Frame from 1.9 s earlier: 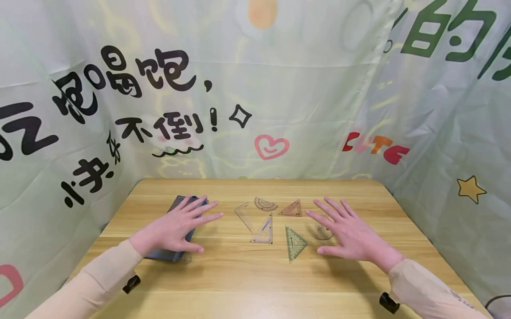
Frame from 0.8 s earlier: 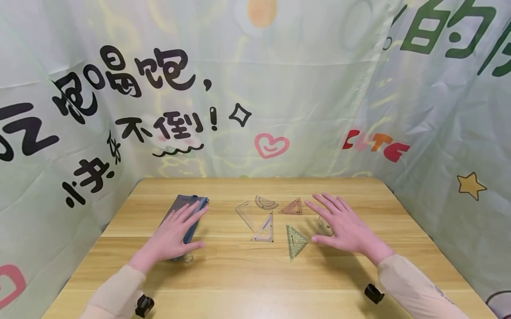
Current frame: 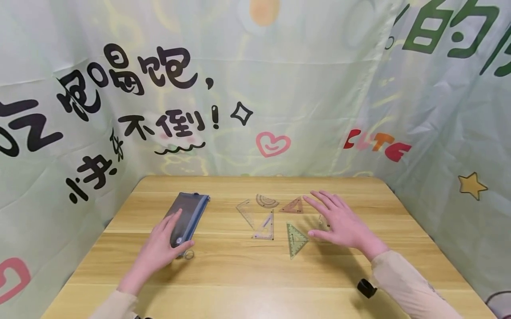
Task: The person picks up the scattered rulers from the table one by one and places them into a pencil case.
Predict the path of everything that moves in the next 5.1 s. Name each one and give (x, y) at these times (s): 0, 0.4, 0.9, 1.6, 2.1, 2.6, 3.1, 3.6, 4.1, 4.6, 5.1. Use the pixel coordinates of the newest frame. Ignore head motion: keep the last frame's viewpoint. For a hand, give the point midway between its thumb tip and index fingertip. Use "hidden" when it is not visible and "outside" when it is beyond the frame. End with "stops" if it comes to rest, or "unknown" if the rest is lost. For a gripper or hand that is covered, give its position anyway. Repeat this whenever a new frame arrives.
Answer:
left hand: (190, 226) (185, 231) (185, 237) (185, 241) (185, 246) (182, 249) (182, 254) (184, 253) (182, 246) (184, 239) (184, 238)
right hand: (311, 217) (307, 220) (298, 227) (295, 233) (294, 237) (294, 239) (294, 240) (292, 240) (291, 240) (294, 238) (296, 238)

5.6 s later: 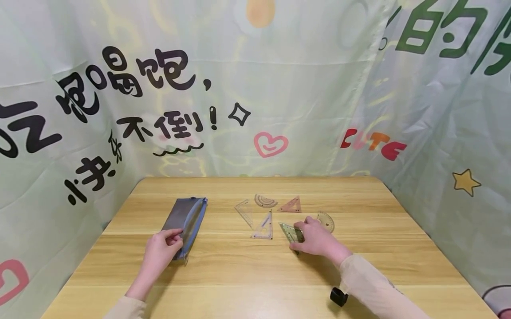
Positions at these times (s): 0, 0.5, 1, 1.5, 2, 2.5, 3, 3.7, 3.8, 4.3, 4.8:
blue-gray mesh pencil case: (181, 227) (182, 228) (182, 229) (183, 229) (183, 229) (185, 229) (187, 230) (189, 230) stops
green triangle ruler: (292, 236) (293, 236) (293, 235) (293, 236) (295, 237) (300, 234) (300, 232) (295, 226) (294, 225) (290, 221) (285, 217)
right hand: (297, 237) (298, 238) (298, 237) (298, 237) (301, 235) (308, 227) (310, 224) (305, 219) (304, 218) (298, 215) (295, 212)

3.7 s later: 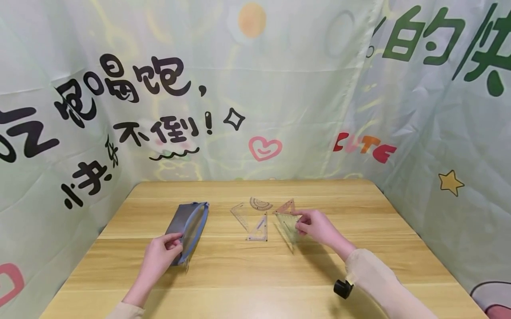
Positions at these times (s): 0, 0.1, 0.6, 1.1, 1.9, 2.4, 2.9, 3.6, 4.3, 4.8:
blue-gray mesh pencil case: (184, 232) (184, 232) (186, 232) (188, 233) (190, 232) (191, 233) (193, 233) (196, 236) stops
green triangle ruler: (289, 227) (287, 226) (283, 222) (279, 218) (273, 214) (269, 210) (258, 207) (243, 206) (231, 206) (219, 213)
left hand: (184, 243) (183, 243) (184, 242) (185, 242) (186, 242) (187, 241) (188, 240) (196, 239) stops
right hand: (299, 220) (298, 219) (292, 216) (288, 213) (284, 209) (279, 205) (268, 202) (253, 202) (241, 201) (231, 208)

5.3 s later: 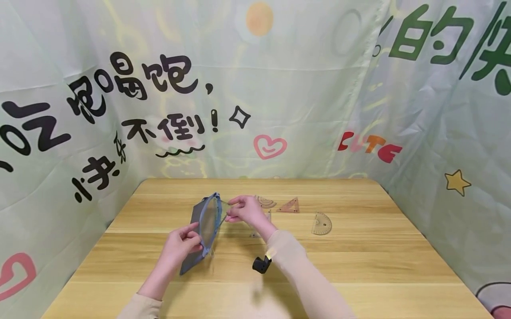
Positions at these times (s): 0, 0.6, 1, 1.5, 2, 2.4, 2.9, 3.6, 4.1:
green triangle ruler: (221, 213) (217, 215) (215, 219) (206, 227) stops
right hand: (232, 208) (228, 209) (228, 211) (229, 209) (233, 208) (236, 206) (243, 204) (256, 201) (267, 200)

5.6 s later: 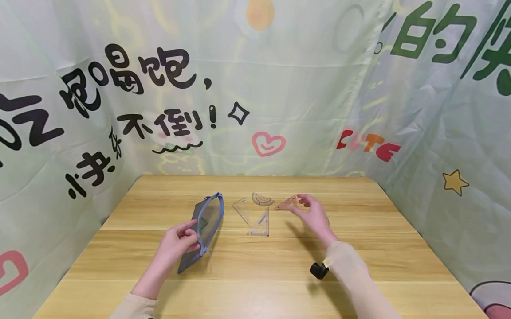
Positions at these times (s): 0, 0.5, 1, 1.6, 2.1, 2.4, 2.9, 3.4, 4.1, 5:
right hand: (298, 202) (308, 204) (316, 208) (318, 212) (317, 215) (318, 218) stops

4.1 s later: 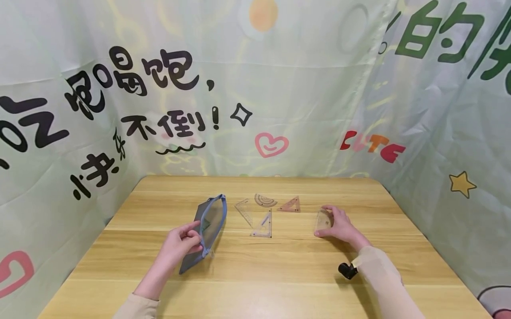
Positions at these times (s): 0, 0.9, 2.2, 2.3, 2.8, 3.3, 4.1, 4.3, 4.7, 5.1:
clear yellowish protractor: (324, 221) (324, 222) (322, 222) (321, 222) (318, 222) (312, 218) (295, 212) (290, 209) (276, 206) (266, 204)
right hand: (324, 221) (324, 221) (332, 222) (332, 222) (330, 220) (324, 217) (307, 210) (302, 208) (290, 204) (281, 203)

